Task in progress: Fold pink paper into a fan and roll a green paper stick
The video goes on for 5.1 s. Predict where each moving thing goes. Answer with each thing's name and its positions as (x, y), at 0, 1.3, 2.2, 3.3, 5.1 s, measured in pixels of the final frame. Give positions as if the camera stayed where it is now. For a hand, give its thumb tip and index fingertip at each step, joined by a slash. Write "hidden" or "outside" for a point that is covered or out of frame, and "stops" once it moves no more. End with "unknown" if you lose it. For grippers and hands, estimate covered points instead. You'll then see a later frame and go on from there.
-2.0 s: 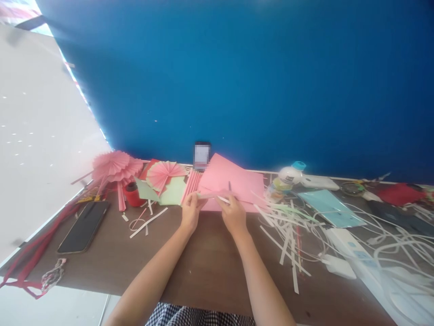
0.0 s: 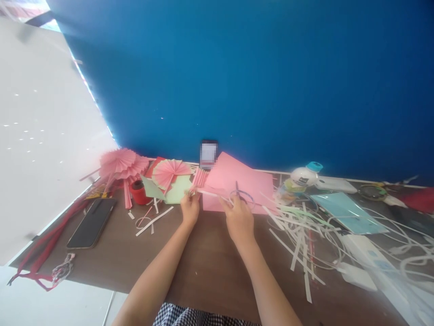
pleated pink paper with green edges: (210, 193) (202, 192) (195, 191) (195, 190) (190, 196)
left hand: (197, 191)/(199, 187) (187, 188)/(198, 183) (199, 190)/(204, 188) (198, 188)/(202, 185) (217, 201)/(209, 198)
right hand: (230, 205)/(220, 195) (226, 203)/(214, 193) (230, 208)/(217, 201) (231, 205)/(217, 197) (222, 204)/(219, 205)

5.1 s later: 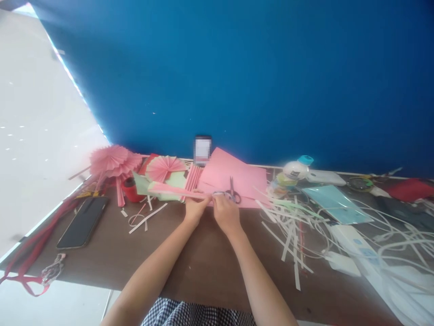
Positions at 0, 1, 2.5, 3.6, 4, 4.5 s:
pleated pink paper with green edges: (183, 192) (190, 186) (213, 170) (204, 169) (205, 170) (201, 171)
left hand: (210, 197)/(203, 193) (218, 204)/(214, 198) (212, 201)/(210, 194) (213, 201)/(206, 198) stops
right hand: (216, 199)/(213, 200) (236, 193)/(237, 205) (217, 202)/(213, 199) stops

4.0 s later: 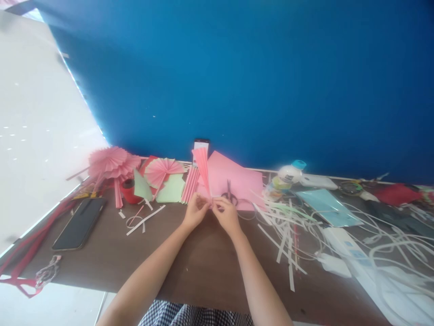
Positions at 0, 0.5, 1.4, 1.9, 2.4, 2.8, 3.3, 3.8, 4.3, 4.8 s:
pleated pink paper with green edges: (203, 172) (199, 173) (202, 174) (224, 208) (213, 210) (211, 203) (222, 197) (224, 201) (225, 205) (226, 207)
pleated pink paper with green edges: (191, 184) (191, 184) (191, 184) (191, 184) (191, 184) (191, 184) (191, 184) (195, 184) (194, 177) (206, 198)
left hand: (211, 203)/(203, 200) (210, 202)/(205, 201) (212, 204)/(207, 200) (209, 221)/(211, 218) (180, 218)/(184, 216) (183, 213)/(189, 212) (206, 220)/(210, 217) (198, 186)/(187, 177) (194, 182)/(194, 177) (209, 195)/(210, 196)
right hand: (215, 204)/(209, 204) (213, 204)/(208, 202) (215, 204)/(209, 202) (257, 199)/(253, 198) (291, 208)/(287, 204) (246, 196)/(240, 199) (225, 196)/(223, 195) (227, 198)/(228, 197) (227, 197)/(225, 195) (223, 198)/(221, 196)

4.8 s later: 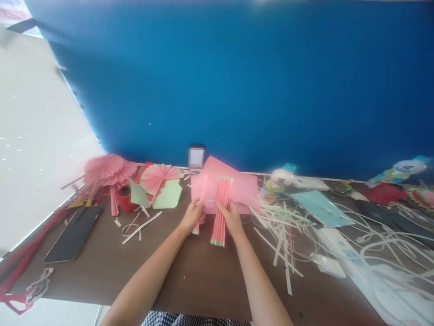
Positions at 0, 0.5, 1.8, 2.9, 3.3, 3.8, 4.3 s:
pleated pink paper with green edges: (221, 211) (222, 211) (218, 210) (217, 211) (217, 212) (217, 203) (211, 212)
pleated pink paper with green edges: (201, 203) (203, 205) (208, 205) (209, 206) (210, 207) (212, 202) (208, 210)
left hand: (204, 199)/(205, 201) (208, 201)/(209, 210) (209, 206)/(213, 212) (212, 209)/(220, 206) (213, 209)/(220, 209) (213, 208)/(221, 207) (208, 203)/(219, 212)
right hand: (218, 202)/(217, 200) (217, 203)/(218, 201) (214, 203)/(214, 199) (213, 204)/(213, 208) (213, 204)/(213, 211) (216, 202)/(212, 207) (220, 199)/(226, 190)

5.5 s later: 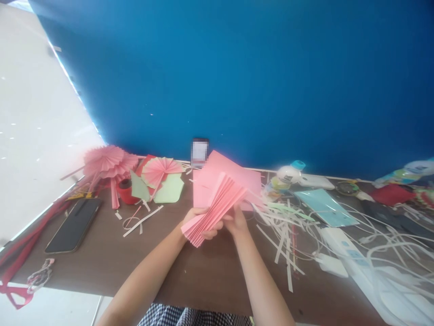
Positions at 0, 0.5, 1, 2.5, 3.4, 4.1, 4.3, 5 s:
pleated pink paper with green edges: (215, 212) (216, 221) (219, 215) (220, 224) (221, 208) (222, 220) (223, 224) (223, 218)
pleated pink paper with green edges: (211, 208) (211, 217) (211, 208) (216, 222) (219, 207) (220, 220) (220, 222) (221, 218)
left hand: (210, 206)/(230, 217) (213, 212)/(230, 226) (215, 211)/(216, 206) (225, 231)/(228, 221) (217, 211)/(213, 219) (223, 216)/(223, 226) (221, 210)/(227, 219) (223, 221)/(227, 231)
right hand: (237, 200)/(220, 199) (231, 199)/(221, 200) (225, 196)/(227, 192) (221, 196)/(224, 199) (242, 205)/(227, 193) (237, 195)/(233, 198) (236, 194)/(235, 196) (240, 193)/(240, 193)

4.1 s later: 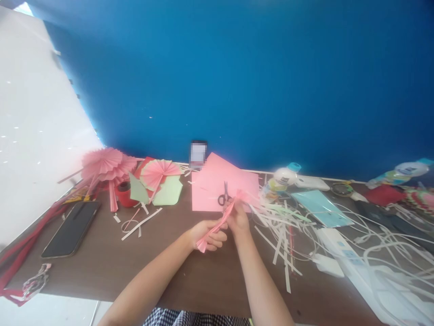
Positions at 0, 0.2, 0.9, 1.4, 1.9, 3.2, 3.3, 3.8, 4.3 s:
pleated pink paper with green edges: (220, 222) (222, 226) (222, 220) (228, 222) (225, 217) (233, 207) (232, 209) (222, 206) (217, 207)
pleated pink paper with green edges: (219, 222) (218, 224) (220, 220) (226, 222) (224, 217) (232, 207) (231, 209) (217, 201) (203, 202)
left hand: (221, 218)/(222, 228) (220, 212)/(226, 221) (222, 223)/(225, 232) (223, 242)/(229, 237) (218, 238)/(226, 227) (216, 220)/(219, 220) (216, 221)/(219, 222) (208, 206)/(218, 212) (203, 202)/(203, 199)
right hand: (236, 197)/(231, 200) (234, 196)/(234, 198) (238, 195)/(238, 195) (244, 195)/(243, 197) (243, 195)/(237, 198) (258, 196)/(256, 194) (257, 196)/(257, 196) (224, 203)/(224, 196) (224, 202)/(224, 196)

